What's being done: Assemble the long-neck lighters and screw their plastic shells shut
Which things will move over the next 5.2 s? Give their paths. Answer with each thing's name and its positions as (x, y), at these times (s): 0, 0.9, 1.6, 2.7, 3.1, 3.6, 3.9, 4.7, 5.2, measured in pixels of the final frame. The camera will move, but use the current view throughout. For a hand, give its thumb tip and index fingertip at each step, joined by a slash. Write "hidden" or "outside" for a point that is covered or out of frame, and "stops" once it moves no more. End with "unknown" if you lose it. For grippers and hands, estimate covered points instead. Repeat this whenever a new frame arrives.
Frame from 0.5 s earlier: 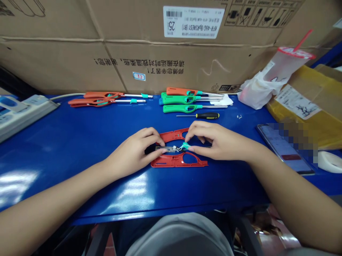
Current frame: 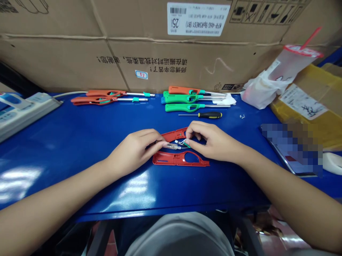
red lighter shell half: (180, 159) (180, 159) (180, 159) (180, 159) (180, 159) (180, 159) (180, 159) (180, 156) (181, 151)
lighter neck with wires and gas tank: (183, 146) (186, 147) (191, 149) (198, 149) (198, 154) (196, 154) (196, 155) (198, 154) (197, 148)
left hand: (166, 144)/(167, 145) (163, 151)/(176, 150) (166, 152)/(170, 150) (183, 149)/(181, 149) (178, 158)/(183, 158) (177, 156)/(182, 154) (175, 156)/(182, 156) (169, 151)/(171, 150) (170, 152)/(173, 148)
right hand: (187, 142)/(189, 142) (193, 138)/(189, 135) (200, 142)/(200, 143) (209, 146)/(207, 146) (206, 157)/(208, 158) (205, 159)/(211, 158) (204, 161)/(209, 159) (209, 159)/(207, 161) (210, 151)/(208, 151)

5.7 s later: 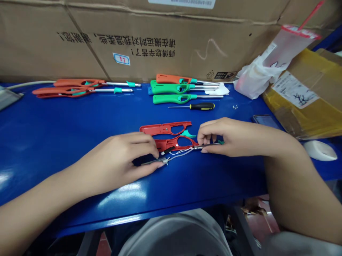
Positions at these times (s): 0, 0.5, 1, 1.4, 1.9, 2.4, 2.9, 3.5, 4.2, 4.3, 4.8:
green plastic trigger: (187, 134) (187, 134) (187, 134) (187, 134) (187, 134) (189, 135) (188, 134) (179, 144) (178, 145) (177, 144) (174, 143)
lighter neck with wires and gas tank: (191, 149) (191, 146) (192, 146) (191, 146) (190, 150) (191, 148) (189, 148) (183, 150) (183, 153) (183, 153) (179, 152)
left hand: (160, 162)/(161, 159) (159, 154)/(166, 144) (158, 154)/(165, 146) (158, 155)/(164, 150) (155, 157)/(162, 152) (155, 156)/(160, 149) (163, 153)/(160, 157) (166, 150)/(168, 150) (168, 147)/(169, 142) (168, 147)/(169, 142) (168, 144)/(167, 139)
right hand: (203, 150)/(207, 150) (203, 149)/(208, 148) (204, 147)/(207, 148) (202, 146)/(207, 146) (194, 149)/(201, 151) (194, 136)/(201, 136) (192, 140)/(196, 140) (188, 148)/(188, 151) (189, 147)/(191, 152) (188, 146)/(190, 152) (180, 147)/(182, 147)

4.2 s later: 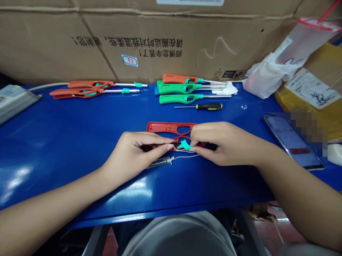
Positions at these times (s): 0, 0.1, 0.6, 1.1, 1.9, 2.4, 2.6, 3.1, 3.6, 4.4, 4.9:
green plastic trigger: (184, 145) (184, 144) (181, 143) (179, 141) (182, 143) (181, 142) (181, 143) (180, 144) (180, 145) (177, 143) (176, 143)
lighter neck with wires and gas tank: (189, 153) (189, 153) (185, 152) (185, 152) (189, 149) (189, 148) (189, 149) (188, 148) (187, 149) (183, 152) (182, 151)
left hand: (174, 147)/(175, 142) (174, 147)/(175, 141) (174, 144)/(173, 139) (173, 142)/(172, 137) (171, 143)/(176, 140) (168, 144)/(174, 145) (168, 143)/(174, 146) (168, 144)/(173, 148) (167, 146)/(175, 145) (171, 148)/(174, 146) (171, 147)/(172, 147)
right hand: (195, 147)/(198, 153) (194, 147)/(197, 152) (187, 147)/(189, 148) (182, 144)/(183, 146) (179, 138)/(181, 139) (178, 138)/(180, 139) (178, 139)/(180, 140) (180, 140)/(180, 142) (181, 140)/(182, 140) (181, 146)/(183, 146) (180, 147)/(180, 137)

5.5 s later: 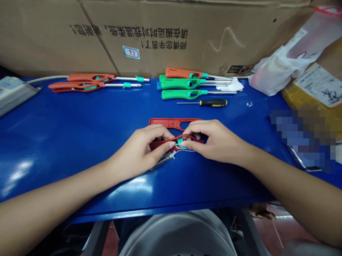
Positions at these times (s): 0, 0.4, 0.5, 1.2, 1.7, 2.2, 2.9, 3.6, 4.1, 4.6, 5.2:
lighter neck with wires and gas tank: (186, 149) (194, 144) (195, 144) (194, 140) (192, 140) (191, 140) (191, 142) (191, 144) (191, 144) (192, 144) (195, 144)
left hand: (176, 144)/(176, 145) (170, 143)/(175, 136) (170, 142)/(178, 135) (170, 147)/(184, 141) (170, 146)/(185, 140) (170, 146)/(184, 139) (171, 148)/(184, 139) (169, 150)/(174, 149) (170, 149)/(173, 150) (171, 150)/(177, 147) (165, 161)/(162, 159)
right hand: (180, 144)/(185, 145) (204, 147)/(205, 142) (209, 149)/(208, 144) (207, 138)/(199, 146) (205, 139)/(201, 141) (201, 137)/(194, 144) (198, 143)/(191, 145) (196, 144)/(193, 146) (197, 144)/(192, 149) (192, 143)/(199, 145) (201, 141)/(201, 145)

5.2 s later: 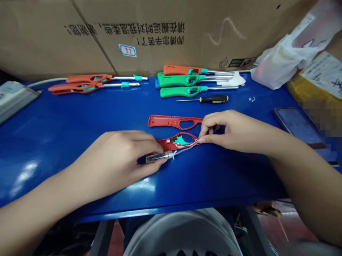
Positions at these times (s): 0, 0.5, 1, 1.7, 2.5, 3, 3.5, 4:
lighter neck with wires and gas tank: (196, 142) (195, 143) (194, 143) (194, 144) (194, 143) (194, 140) (186, 142) (185, 142)
left hand: (164, 161)/(162, 158) (169, 168)/(162, 157) (164, 153)/(166, 149) (164, 151)/(163, 152) (162, 155)/(170, 150) (160, 149)/(169, 146) stops
right hand: (201, 139)/(202, 143) (201, 139)/(202, 144) (202, 139)/(202, 143) (199, 140)/(201, 144) (200, 139)/(201, 144) (197, 138)/(201, 141) (190, 143)/(191, 146) (189, 141)/(190, 144)

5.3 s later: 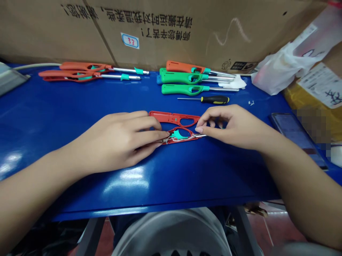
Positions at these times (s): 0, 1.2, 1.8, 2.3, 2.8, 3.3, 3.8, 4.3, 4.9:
red lighter shell half: (175, 118) (174, 116) (176, 113) (170, 131) (169, 135) (169, 133) (172, 126) (175, 127) (176, 128)
lighter neck with wires and gas tank: (195, 137) (195, 134) (195, 134) (211, 130) (209, 132) (227, 125) (252, 115) (241, 118) (253, 122)
left hand: (159, 143)/(169, 137) (155, 117)/(153, 109) (156, 121)/(165, 116) (157, 141)/(157, 134) (157, 143)/(160, 135) (156, 142)/(156, 134) (164, 137)/(162, 135) (169, 136)/(169, 136) (168, 142)/(177, 127)
right hand: (196, 129)/(199, 132) (200, 118)/(199, 115) (208, 108)/(210, 112) (200, 134)/(198, 133) (197, 136)/(198, 137) (197, 135)/(199, 136) (192, 130)/(189, 125) (186, 130)/(185, 129) (186, 136)/(180, 120)

